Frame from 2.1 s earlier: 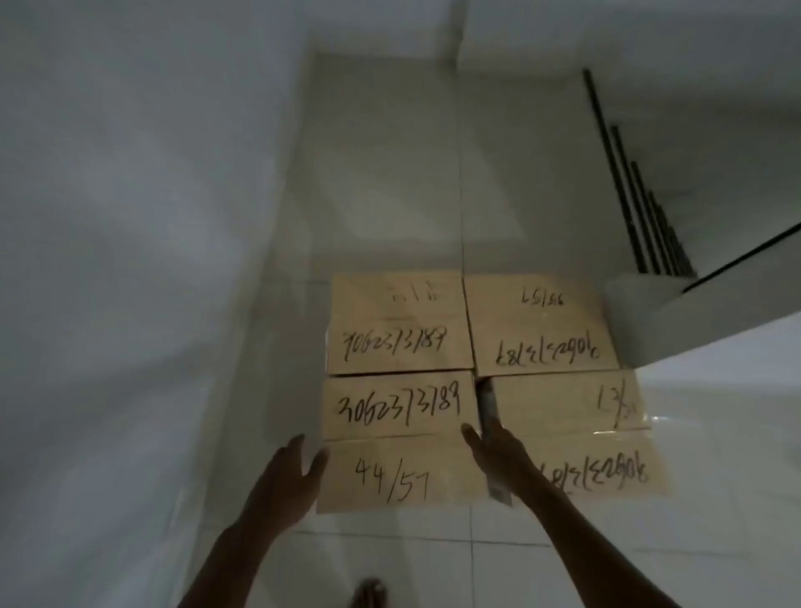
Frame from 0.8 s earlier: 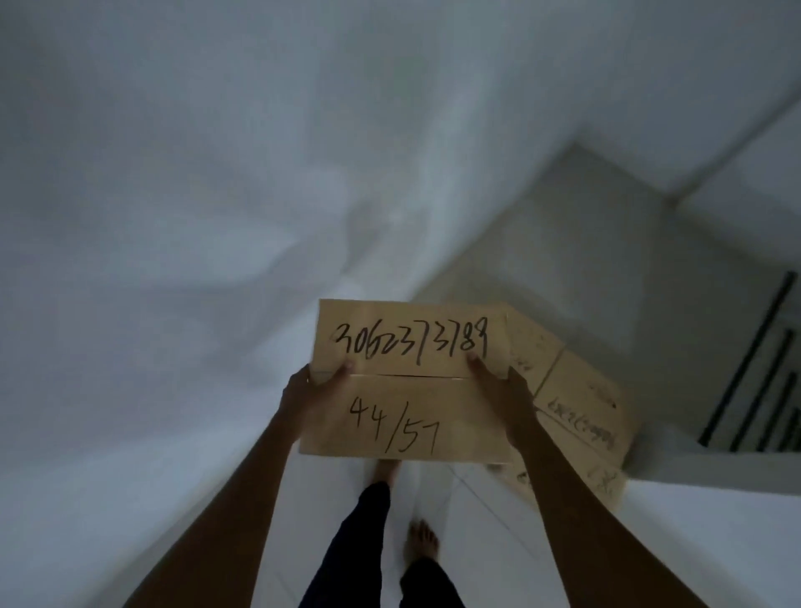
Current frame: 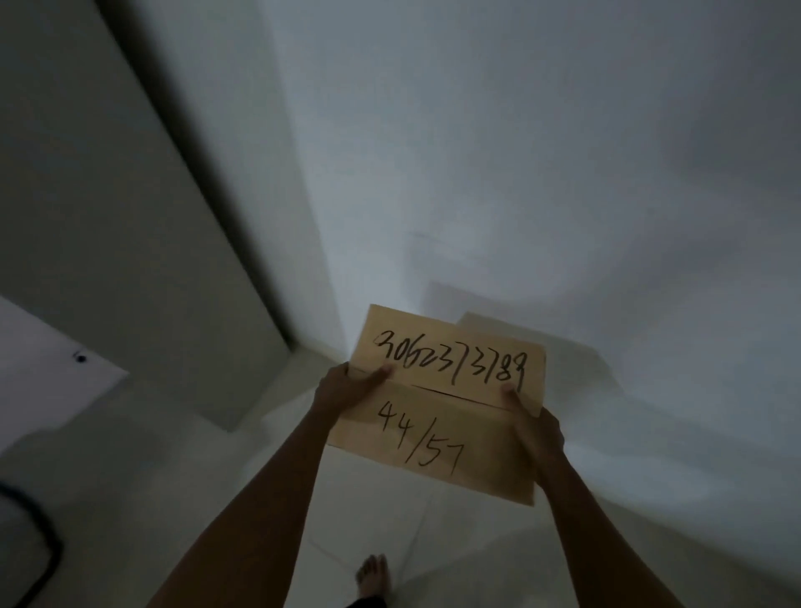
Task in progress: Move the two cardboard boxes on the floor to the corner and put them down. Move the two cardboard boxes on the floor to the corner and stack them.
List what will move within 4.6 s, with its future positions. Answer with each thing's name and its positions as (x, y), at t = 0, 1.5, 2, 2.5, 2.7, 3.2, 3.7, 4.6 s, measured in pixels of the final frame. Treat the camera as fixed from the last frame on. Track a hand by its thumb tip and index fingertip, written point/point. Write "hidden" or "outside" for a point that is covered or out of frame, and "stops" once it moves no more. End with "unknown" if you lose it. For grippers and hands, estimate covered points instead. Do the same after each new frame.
cardboard box marked 44/57: (438, 396) (310, 380) (308, 373) (300, 367) stops
left hand: (394, 365)/(374, 376) (285, 361)/(274, 354) (293, 372)/(286, 356) (291, 354)/(287, 334) (315, 333)/(318, 313) (514, 416)/(534, 381) outside outside
right hand: (505, 384)/(514, 403) (330, 366)/(338, 380) (329, 367)/(337, 377) (340, 363)/(362, 372) (368, 349)/(396, 364) (563, 494)/(615, 529) outside outside

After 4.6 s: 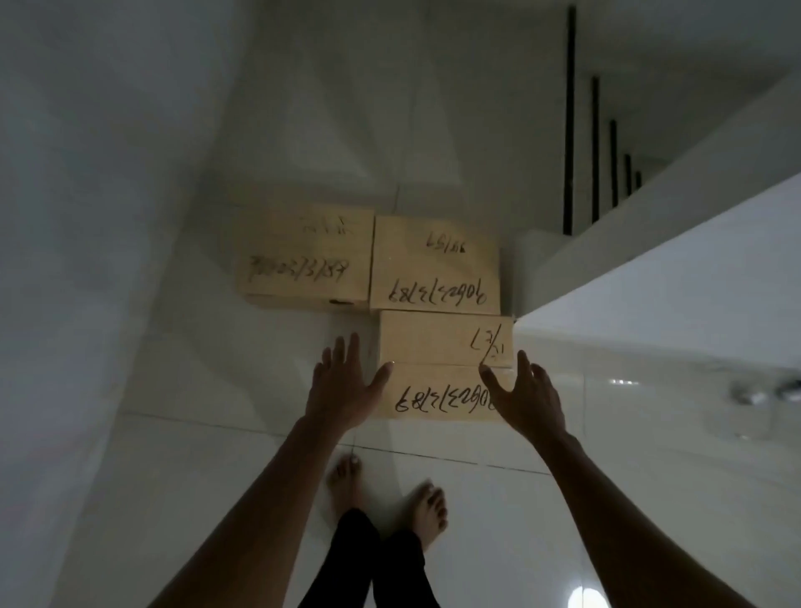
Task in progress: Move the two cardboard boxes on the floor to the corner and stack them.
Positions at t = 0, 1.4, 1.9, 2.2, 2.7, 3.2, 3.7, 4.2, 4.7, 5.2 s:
cardboard box marked 15/57: (446, 365) outside hidden hidden hidden outside outside outside outside outside

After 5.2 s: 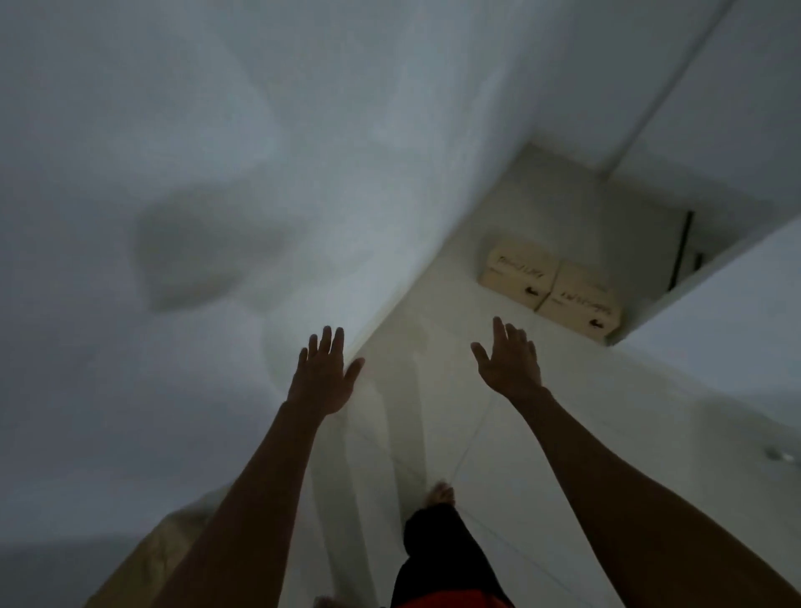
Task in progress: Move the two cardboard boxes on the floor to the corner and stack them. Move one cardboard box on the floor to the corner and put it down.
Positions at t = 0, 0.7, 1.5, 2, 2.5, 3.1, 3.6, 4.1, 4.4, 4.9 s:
cardboard box marked 21/57: (519, 271) (519, 271) (519, 271) (519, 273) (512, 268) (516, 239) (495, 235) (430, 362) (377, 421) (316, 477)
left hand: (360, 357)/(337, 326) (528, 230)/(510, 214) (572, 220)/(558, 211) (517, 253)/(506, 245) (507, 252)/(495, 237) (511, 225)/(494, 222) (516, 237)/(481, 244) (458, 390)/(407, 424) (392, 462)/(346, 494) (313, 519)/(279, 533)
right hand: (477, 343)/(500, 319) (617, 255)/(639, 253) (621, 240)/(635, 244) (552, 267)/(558, 272) (543, 265)/(556, 266) (546, 229)/(556, 230) (540, 207)/(541, 200) (470, 326)/(465, 307) (410, 388)/(409, 368) (340, 456)/(340, 435)

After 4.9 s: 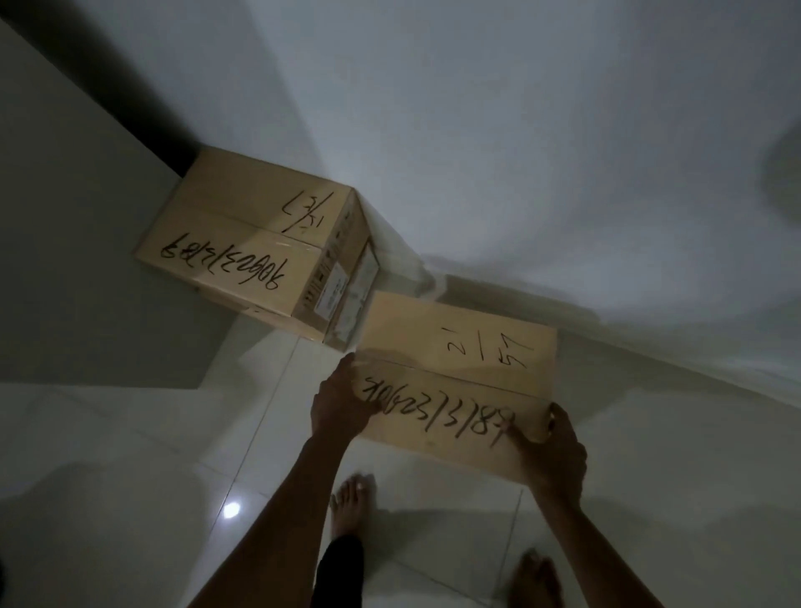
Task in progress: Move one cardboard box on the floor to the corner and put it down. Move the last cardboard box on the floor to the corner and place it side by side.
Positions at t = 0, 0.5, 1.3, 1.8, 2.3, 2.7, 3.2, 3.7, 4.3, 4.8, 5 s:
cardboard box marked 21/57: (451, 381) (416, 330) (402, 309) stops
cardboard box marked 35/57: outside outside outside outside outside outside outside outside outside outside (628, 400)
left hand: (387, 406)/(358, 356) (373, 351)/(367, 309) (434, 355)/(428, 310) outside outside outside outside outside outside (716, 504)/(640, 409) (541, 431)/(499, 367)
right hand: (502, 421)/(537, 405) (447, 366)/(484, 355) (518, 381)/(560, 379) outside unknown

